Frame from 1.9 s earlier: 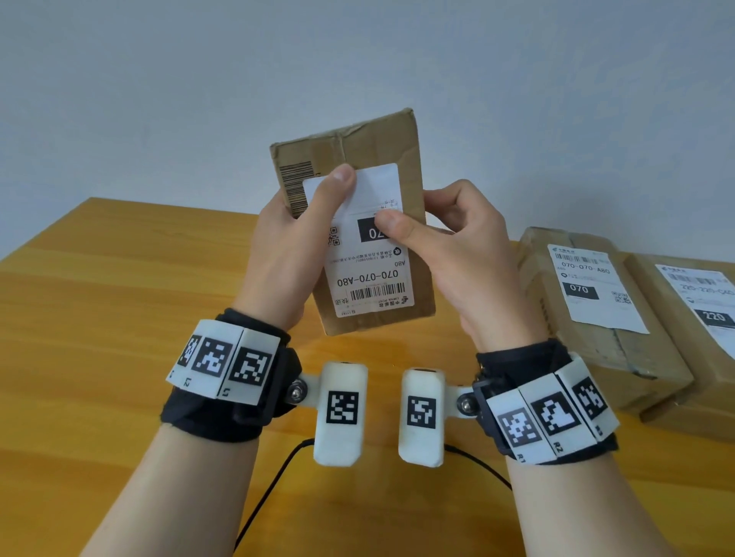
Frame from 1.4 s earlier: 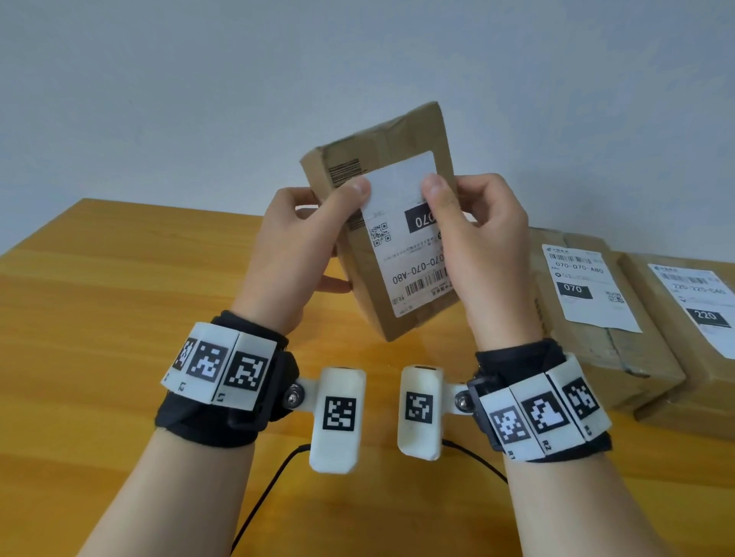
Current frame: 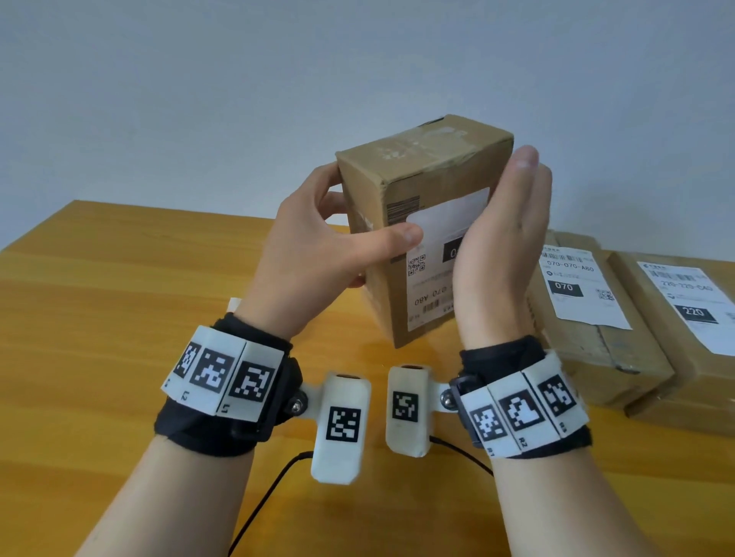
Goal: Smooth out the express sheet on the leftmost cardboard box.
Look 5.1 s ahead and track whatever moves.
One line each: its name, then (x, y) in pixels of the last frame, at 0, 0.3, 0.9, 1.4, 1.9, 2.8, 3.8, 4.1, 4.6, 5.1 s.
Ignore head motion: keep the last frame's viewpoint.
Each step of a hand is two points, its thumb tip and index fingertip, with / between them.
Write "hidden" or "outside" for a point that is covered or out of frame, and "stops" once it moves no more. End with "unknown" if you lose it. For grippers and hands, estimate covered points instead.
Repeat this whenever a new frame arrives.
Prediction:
small cardboard box with 070 label: (423, 227) (441, 225) (446, 226) (388, 197) (391, 206) (415, 217) (404, 225) (399, 233) (386, 230) (387, 223)
left hand: (419, 231)/(377, 170) (444, 242)/(397, 167) (431, 267)/(392, 167) (390, 203)/(328, 158) (366, 194)/(323, 170) (407, 235)/(374, 203) (382, 212)/(359, 200) (381, 215)/(358, 204) (373, 203)/(341, 196) (366, 191)/(341, 187)
right hand: (532, 148)/(482, 170) (545, 156)/(518, 173) (612, 171)/(550, 230) (509, 170)/(467, 224) (544, 168)/(497, 175) (514, 180)/(516, 232) (543, 164)/(542, 227) (474, 177)/(492, 238) (420, 199)/(457, 252) (495, 180)/(515, 233)

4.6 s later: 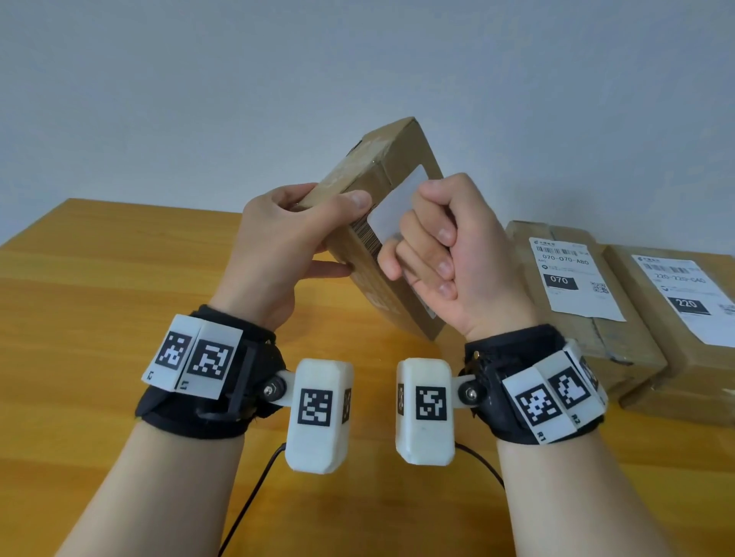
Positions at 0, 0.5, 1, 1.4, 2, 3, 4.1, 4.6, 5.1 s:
small cardboard box with 070 label: (381, 224) (383, 217) (369, 205) (371, 202) (406, 194) (438, 212) (415, 207) (432, 223) (432, 228)
left hand: (368, 197)/(337, 191) (361, 185)/(337, 181) (349, 174)/(328, 172) (343, 166)/(289, 159) (377, 194)/(330, 188) (421, 259)/(383, 217) (385, 236)/(354, 187) (422, 254)/(377, 201) (408, 266)/(380, 193)
right hand: (415, 192)/(452, 244) (489, 173)/(509, 225) (399, 207)/(439, 257) (485, 176)/(457, 195) (496, 159)/(509, 156) (517, 165)/(538, 171) (564, 181)/(506, 192) (530, 153)/(521, 179) (569, 175)/(528, 207)

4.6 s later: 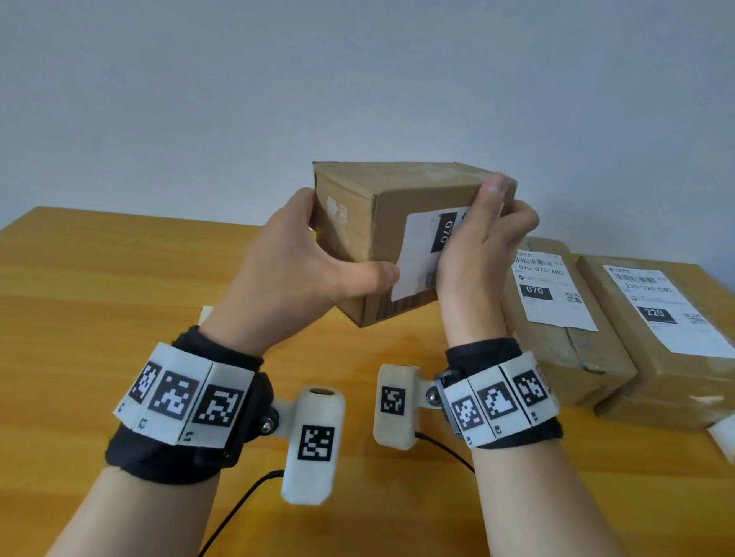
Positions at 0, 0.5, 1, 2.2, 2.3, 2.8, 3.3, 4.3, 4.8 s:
small cardboard box with 070 label: (408, 235) (408, 240) (382, 215) (380, 222) (376, 220) (370, 213) (361, 214) (372, 228) (391, 236)
left hand: (396, 267)/(353, 213) (381, 279)/(355, 205) (364, 225)/(326, 146) (375, 237)/(328, 171) (374, 236)/(322, 170) (361, 236)/(327, 157) (366, 227)/(329, 164) (380, 238)/(349, 176) (383, 256)/(351, 168)
right hand: (501, 169)/(496, 192) (540, 189)/(502, 219) (481, 182)/(473, 188) (412, 175)/(434, 201) (394, 176)/(429, 199) (443, 172)/(446, 207) (384, 184)/(413, 198) (406, 175)/(423, 181) (475, 173)/(457, 209)

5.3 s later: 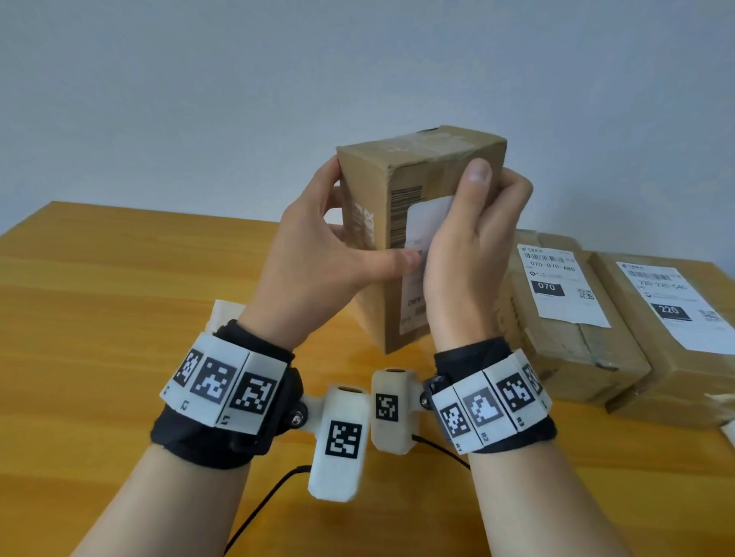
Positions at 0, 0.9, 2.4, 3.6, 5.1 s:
small cardboard box with 070 label: (416, 230) (424, 229) (397, 234) (388, 162) (434, 286)
left hand: (421, 253)/(376, 160) (421, 275)/(379, 157) (389, 243)/(346, 190) (361, 234)/(311, 167) (401, 274)/(387, 250)
right hand: (482, 162)/(476, 169) (512, 162)/(512, 184) (461, 170)/(426, 235) (417, 178)/(424, 190) (454, 250)/(457, 225)

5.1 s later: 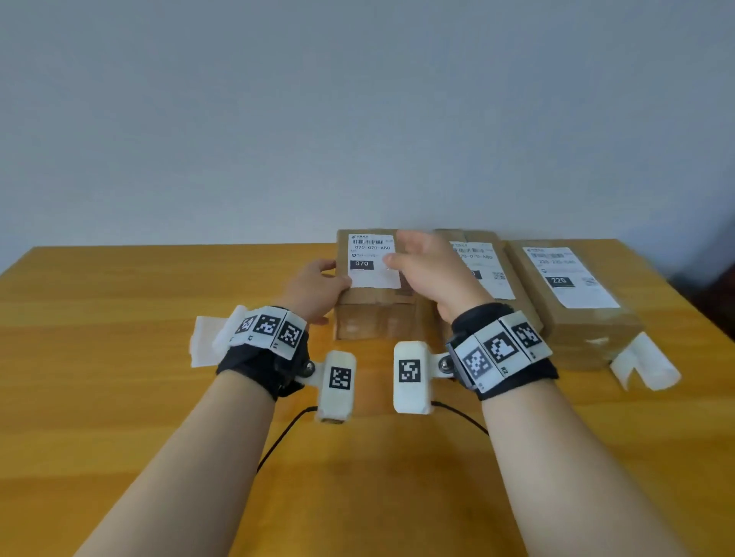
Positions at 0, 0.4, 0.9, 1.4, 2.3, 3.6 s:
small cardboard box with 070 label: (373, 283) (410, 290) (375, 287) (290, 288) stops
taller cardboard box with 070 label: (480, 287) (475, 293) (446, 290) (372, 289) stops
cardboard box with 220 label: (574, 301) (569, 280) (527, 292) (451, 294) stops
curled white label backing paper: (215, 338) (215, 338) (215, 338) (302, 310) (445, 264) hidden
left hand: (350, 277)/(340, 258) (390, 287)/(373, 263) (347, 285)/(333, 263) (213, 290)/(222, 328) (424, 240)/(439, 250) (391, 234)/(413, 248)
right hand: (387, 253)/(390, 232) (482, 274)/(499, 267) (486, 285)/(514, 262) (406, 263)/(450, 238) (458, 258)/(439, 232) (596, 351)/(591, 331)

